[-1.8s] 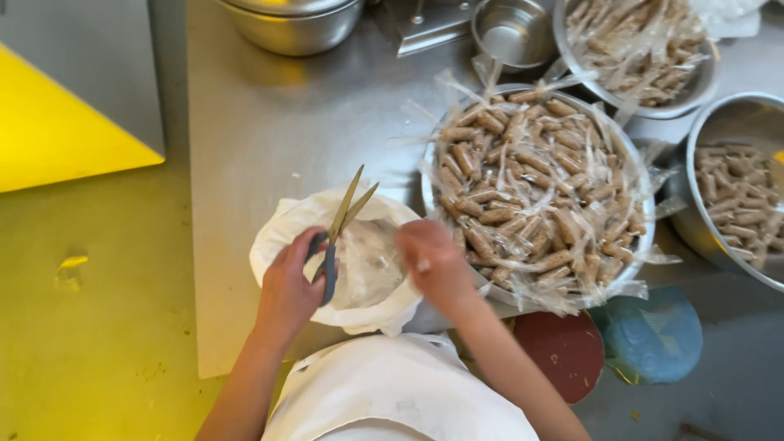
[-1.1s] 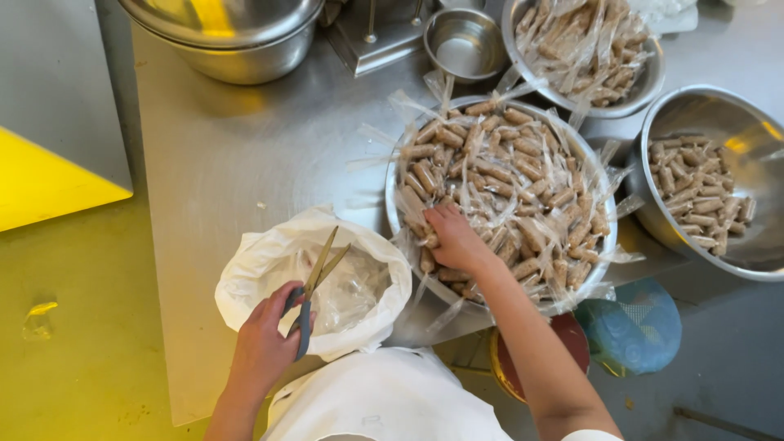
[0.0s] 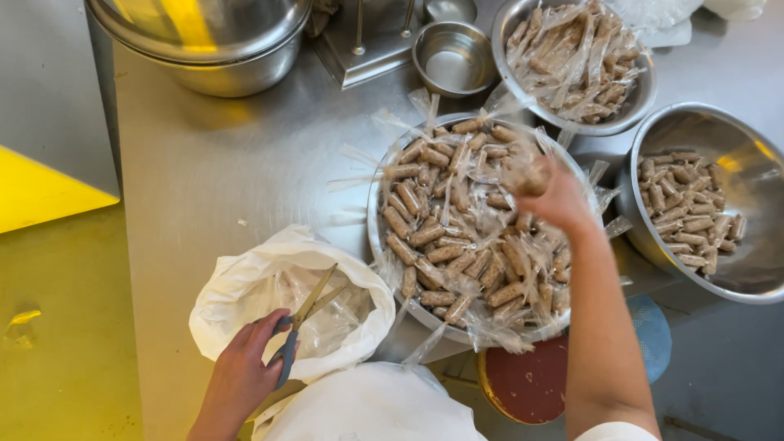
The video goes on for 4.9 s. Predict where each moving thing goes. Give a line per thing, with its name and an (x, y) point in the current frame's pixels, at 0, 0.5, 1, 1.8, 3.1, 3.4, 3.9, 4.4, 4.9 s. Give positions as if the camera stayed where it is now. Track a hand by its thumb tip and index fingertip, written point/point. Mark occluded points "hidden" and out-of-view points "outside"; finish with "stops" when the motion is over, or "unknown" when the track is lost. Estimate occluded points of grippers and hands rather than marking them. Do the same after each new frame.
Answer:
grey-handled scissors: (295, 325) (289, 327) (323, 368) (308, 380) (304, 375) (265, 375) (321, 370) (318, 365) (321, 358)
bunch of plastic-wrapped brown rolls: (527, 180) (509, 192) (406, 245) (345, 303) (342, 320) (334, 269) (346, 253) (350, 259) (355, 263)
left hand: (292, 347)/(286, 312) (288, 350)/(281, 313) (330, 395)/(326, 379) (312, 419)/(302, 415) (306, 410)/(307, 408) (278, 410)/(293, 403) (330, 396)/(342, 411) (329, 390)/(340, 404) (333, 384)/(343, 396)
right hand: (517, 210)/(523, 181) (510, 203)/(522, 184) (393, 267)/(398, 234) (348, 329)/(339, 300) (356, 328)/(346, 314) (327, 298)/(328, 279) (344, 250)/(341, 235) (348, 256)/(344, 242) (351, 260)/(347, 247)

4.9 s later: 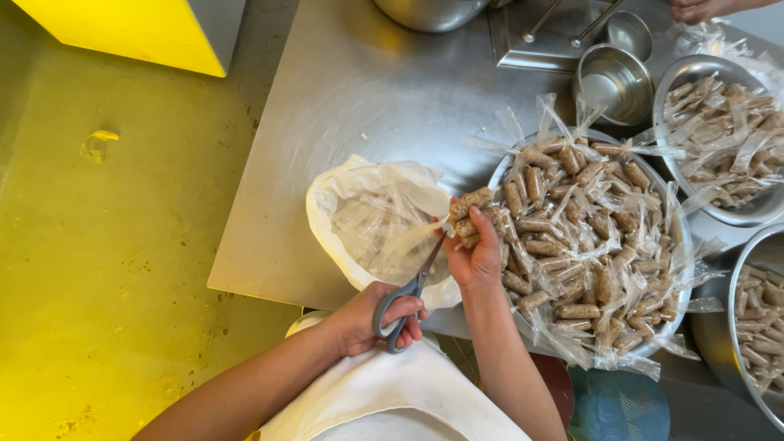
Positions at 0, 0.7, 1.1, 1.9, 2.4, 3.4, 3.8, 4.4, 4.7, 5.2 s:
grey-handled scissors: (420, 277) (410, 273) (394, 273) (332, 152) (365, 135) (430, 214) (567, 268) (528, 283) (503, 270) (491, 268)
bunch of plastic-wrapped brown rolls: (470, 216) (466, 228) (497, 244) hidden hidden hidden hidden hidden hidden hidden
bunch of plastic-wrapped brown rolls: hidden hidden hidden hidden hidden (527, 235) (567, 257) (668, 301) (715, 303) (768, 282)
left hand: (424, 303)/(424, 318) (415, 297)/(420, 312) (399, 283)/(405, 298) (333, 170)/(327, 148) (381, 167)/(363, 130) (441, 245)/(438, 209) (572, 289)/(573, 255) (534, 310)/(533, 284) (513, 301)/(510, 274) (502, 299)/(498, 273)
right hand: (472, 211)/(467, 199) (445, 224)/(469, 217) (501, 238)/(507, 238) (379, 240)/(373, 225) (445, 233)/(437, 218) (538, 248)/(523, 226) (571, 242)/(577, 231) (658, 306)/(673, 305) (692, 310)/(713, 298) (730, 279)/(733, 282)

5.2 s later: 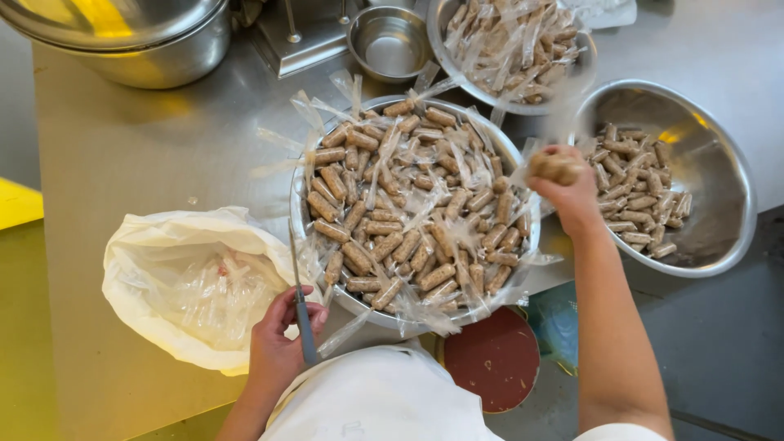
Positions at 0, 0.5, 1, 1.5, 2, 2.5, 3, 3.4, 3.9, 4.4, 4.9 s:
grey-handled scissors: (299, 294) (293, 286) (235, 335) (216, 358) (208, 364) (201, 372) (204, 374) (206, 372) (168, 371) (213, 363) (195, 360)
bunch of plastic-wrapped brown rolls: (554, 168) (504, 201) (404, 202) (275, 270) (261, 285) (265, 291) (265, 295) (256, 310) (237, 258) (252, 252) (257, 256)
left hand: (324, 319)/(312, 294) (316, 311)/(303, 285) (251, 368)/(243, 355) (217, 392)/(208, 391) (212, 403)/(202, 406) (202, 411)/(195, 414) (201, 418)/(195, 415) (205, 416)/(201, 416) (166, 404)/(199, 405) (220, 388)/(231, 404) (195, 390)/(223, 402)
right hand: (527, 181)/(530, 183) (498, 211)/(517, 195) (385, 225)/(393, 200) (274, 302)/(263, 259) (263, 311)/(252, 280) (267, 317)/(259, 287) (270, 317)/(258, 288) (262, 328)/(249, 301) (223, 265)/(230, 247) (241, 256)/(253, 229) (245, 262)/(258, 234)

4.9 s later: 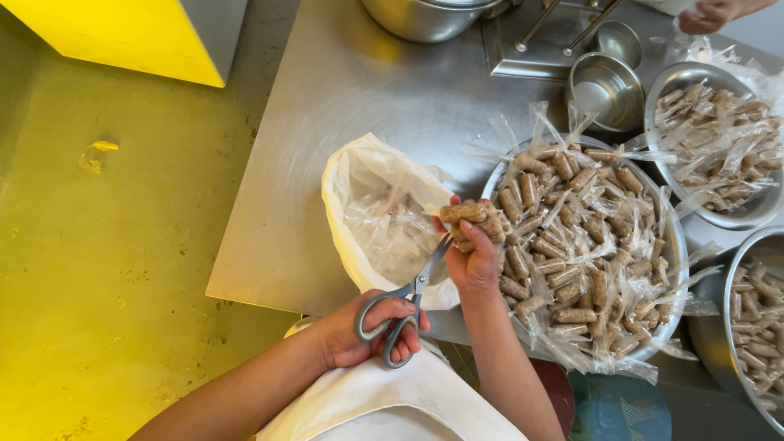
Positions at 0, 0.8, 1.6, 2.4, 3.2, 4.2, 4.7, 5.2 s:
grey-handled scissors: (418, 284) (409, 283) (400, 283) (391, 270) (426, 269) (435, 267) stops
bunch of plastic-wrapped brown rolls: (473, 224) (468, 229) (454, 238) outside hidden hidden hidden hidden
bunch of plastic-wrapped brown rolls: hidden hidden hidden hidden (698, 260) (638, 262) (646, 260) (645, 256)
left hand: (414, 308)/(424, 329) (413, 305)/(412, 323) (401, 304)/(407, 321) (395, 284)/(400, 294) (433, 280)/(437, 290) (443, 280)/(446, 290) (448, 276)/(450, 285) (451, 276)/(453, 285)
right hand: (463, 224)/(482, 207) (464, 224)/(468, 219) (451, 232)/(456, 230) outside (693, 269)/(694, 251) (628, 264)/(632, 254) (639, 270)/(657, 260) (639, 267)/(670, 233)

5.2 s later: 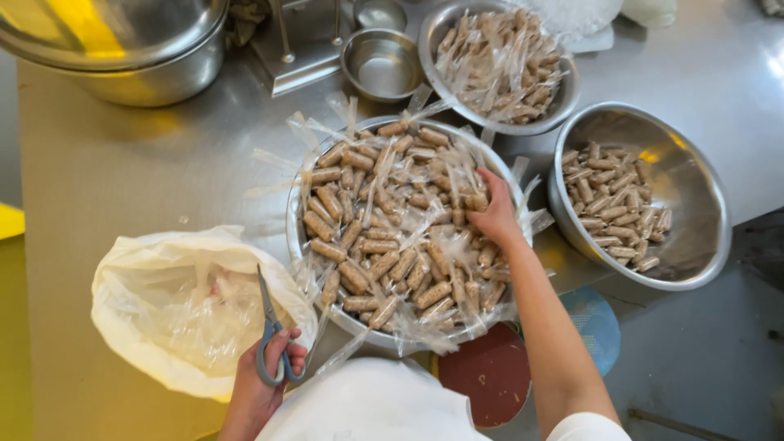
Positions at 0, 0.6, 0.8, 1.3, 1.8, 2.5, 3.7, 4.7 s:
grey-handled scissors: (271, 322) (308, 260) (341, 297) (327, 307) (293, 309) (221, 375) (215, 385) (211, 379)
bunch of plastic-wrapped brown rolls: (475, 200) (380, 263) (437, 246) (455, 209) (503, 184) (270, 274) (257, 309) (255, 316)
left hand: (286, 329)/(301, 332) (354, 291)/(331, 254) (361, 317)/(352, 282) (346, 332)/(338, 302) (313, 342)/(306, 311) (219, 414)/(208, 415) (217, 425)/(222, 421) (218, 410)/(223, 417)
right hand: (476, 212)/(484, 168) (373, 285)/(358, 236) (424, 258)/(425, 217) (452, 222)/(466, 201) (504, 179)/(509, 164) (260, 309)/(251, 259) (269, 321)/(258, 296) (262, 338)/(255, 307)

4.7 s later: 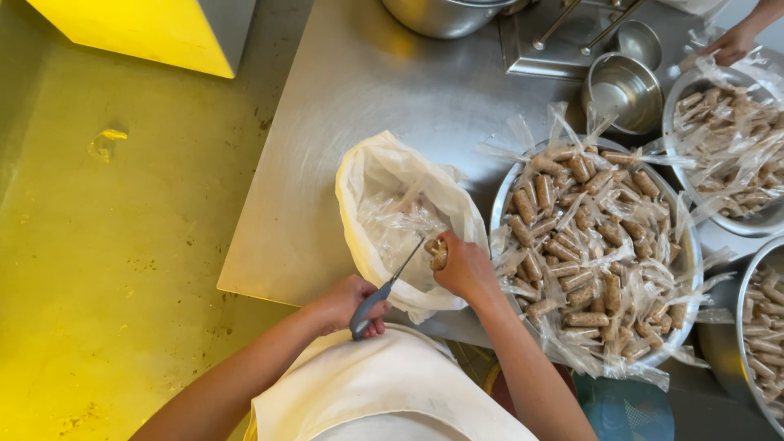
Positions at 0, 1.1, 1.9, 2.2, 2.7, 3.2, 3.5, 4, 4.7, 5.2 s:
grey-handled scissors: (392, 282) (444, 292) (432, 284) (429, 276) (417, 281) (398, 270) (422, 267) (454, 266) (473, 261) (473, 256)
bunch of plastic-wrapped brown rolls: (437, 252) (497, 211) (487, 222) (472, 233) (465, 233) (685, 278) outside hidden hidden hidden
bunch of plastic-wrapped brown rolls: hidden hidden hidden hidden hidden hidden hidden (609, 262) (620, 232) (665, 216)
left hand: (391, 309)/(386, 316) (447, 317)/(448, 331) (434, 312)/(431, 324) (431, 302)/(429, 316) (420, 303)/(423, 316) (400, 285)/(405, 300) (424, 284)/(429, 297) (461, 281)/(463, 293) (482, 275)/(484, 284) (482, 270)/(485, 281)
right hand: (438, 273)/(438, 245) (515, 202)/(510, 196) (500, 213)/(494, 206) (488, 221)/(483, 212) (480, 219)/(474, 217) (731, 295)/(705, 268) (746, 299)/(742, 290) (610, 265)/(622, 259) (619, 246)/(622, 237) (651, 229)/(656, 220)

